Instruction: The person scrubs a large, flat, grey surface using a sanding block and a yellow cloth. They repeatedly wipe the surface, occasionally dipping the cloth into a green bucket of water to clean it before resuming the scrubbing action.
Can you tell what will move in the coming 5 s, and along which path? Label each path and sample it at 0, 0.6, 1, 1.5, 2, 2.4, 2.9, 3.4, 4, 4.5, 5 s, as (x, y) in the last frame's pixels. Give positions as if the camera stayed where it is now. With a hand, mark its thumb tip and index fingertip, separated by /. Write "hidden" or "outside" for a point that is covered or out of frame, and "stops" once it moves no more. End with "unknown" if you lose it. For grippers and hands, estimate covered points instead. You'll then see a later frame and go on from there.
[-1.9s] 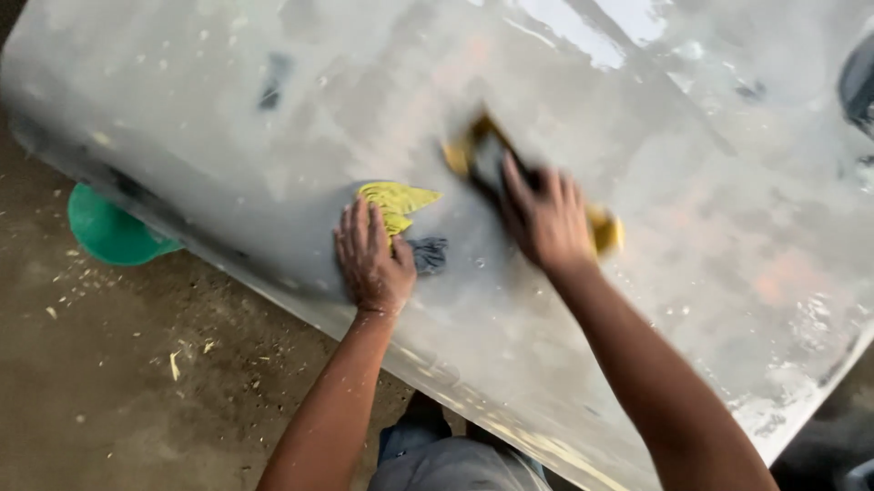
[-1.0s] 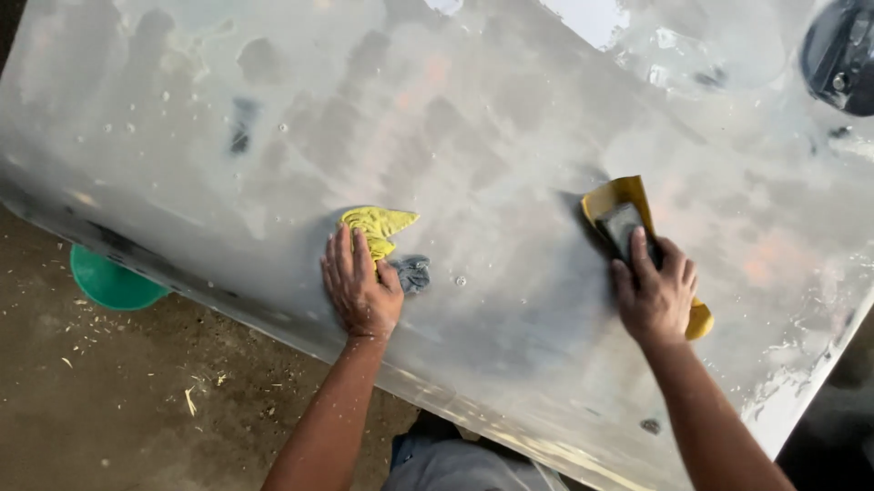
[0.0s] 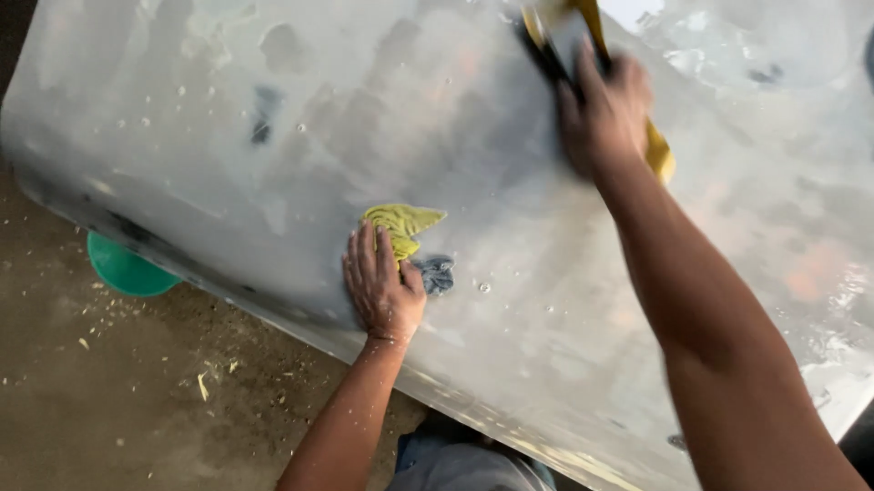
sanding block with yellow sandpaper: (595, 85) (670, 196) (579, 163) (575, 81) (609, 288) (484, 214) (528, 285) (747, 411) (834, 423) (722, 422) (695, 409)
yellow and grey cloth: (403, 244) (405, 242) (404, 241) (403, 240) (404, 239) (405, 245) (406, 264) (611, 359) (780, 455) (786, 452) (745, 397)
left hand: (403, 259)/(379, 223) (403, 256)/(380, 222) (405, 259)/(382, 224) (405, 256)/(381, 221) (405, 257)/(381, 220) (406, 257)/(382, 224) (405, 263)/(384, 234) (635, 389)/(607, 347) (777, 457)/(742, 416) (769, 437)/(679, 387) (716, 403)/(677, 387)
right hand: (567, 97)/(589, 45) (633, 194)/(668, 151) (557, 182)/(572, 132) (549, 96)/(566, 41) (577, 298)/(588, 254) (468, 236)/(468, 187) (508, 311)/(511, 267) (715, 422)/(725, 381) (809, 427)/(839, 388) (788, 461)/(764, 401) (754, 461)/(744, 417)

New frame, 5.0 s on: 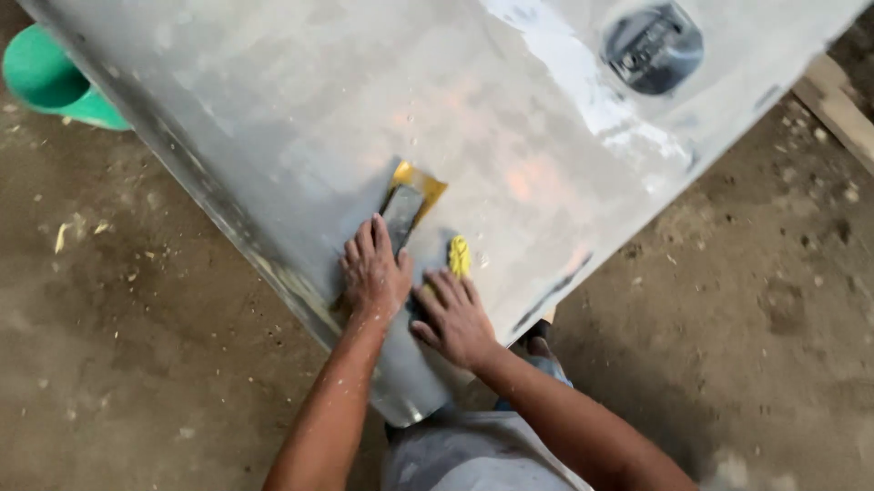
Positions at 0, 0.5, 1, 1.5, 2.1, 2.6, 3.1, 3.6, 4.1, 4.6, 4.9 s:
sanding block with yellow sandpaper: (386, 245) (549, 242) (529, 78) (490, 42) (501, 105) (601, 212) (507, 206) (416, 109) (512, 186) (510, 147) (448, 59)
yellow and grey cloth: (452, 277) (657, 83) (646, 86) (670, 70) (676, 62) (671, 69) (663, 76) (647, 87) (647, 80) stops
left hand: (408, 250)/(374, 216) (556, 248)/(532, 218) (550, 100)/(539, 61) (513, 53)/(496, 19) (519, 114)/(506, 80) (593, 223)/(596, 176) (525, 218)/(506, 181) (443, 111)/(423, 82) (513, 186)/(515, 152) (518, 157)/(517, 122) (462, 70)/(454, 29)
right hand: (424, 313)/(429, 273) (622, 114)/(642, 75) (640, 117)/(642, 74) (669, 92)/(672, 50) (671, 84)/(674, 42) (666, 88)/(673, 50) (649, 100)/(661, 60) (619, 104)/(645, 59) (618, 100)/(644, 54) stops

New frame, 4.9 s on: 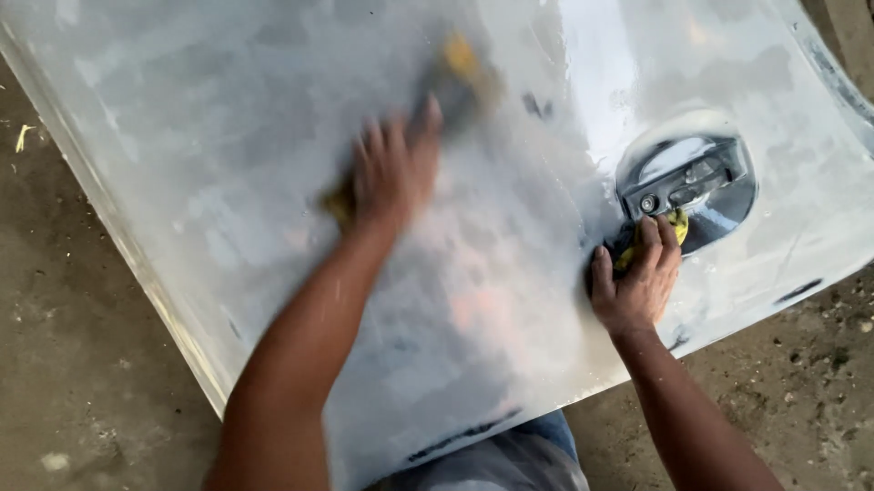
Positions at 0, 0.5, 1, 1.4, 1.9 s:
sanding block with yellow sandpaper: (410, 136) (446, 326) (349, 147) (362, 209) (364, 293)
yellow and grey cloth: (645, 241) (623, 225) (502, 177) (521, 160) (521, 157)
left hand: (425, 152)/(425, 102) (454, 328)/(464, 291) (379, 164)/(357, 124) (378, 221)/(370, 183) (374, 301)/(370, 264)
right hand: (600, 251)/(646, 215) (584, 234)/(621, 197) (488, 220)/(478, 176) (506, 199)/(508, 149) (507, 195)/(509, 147)

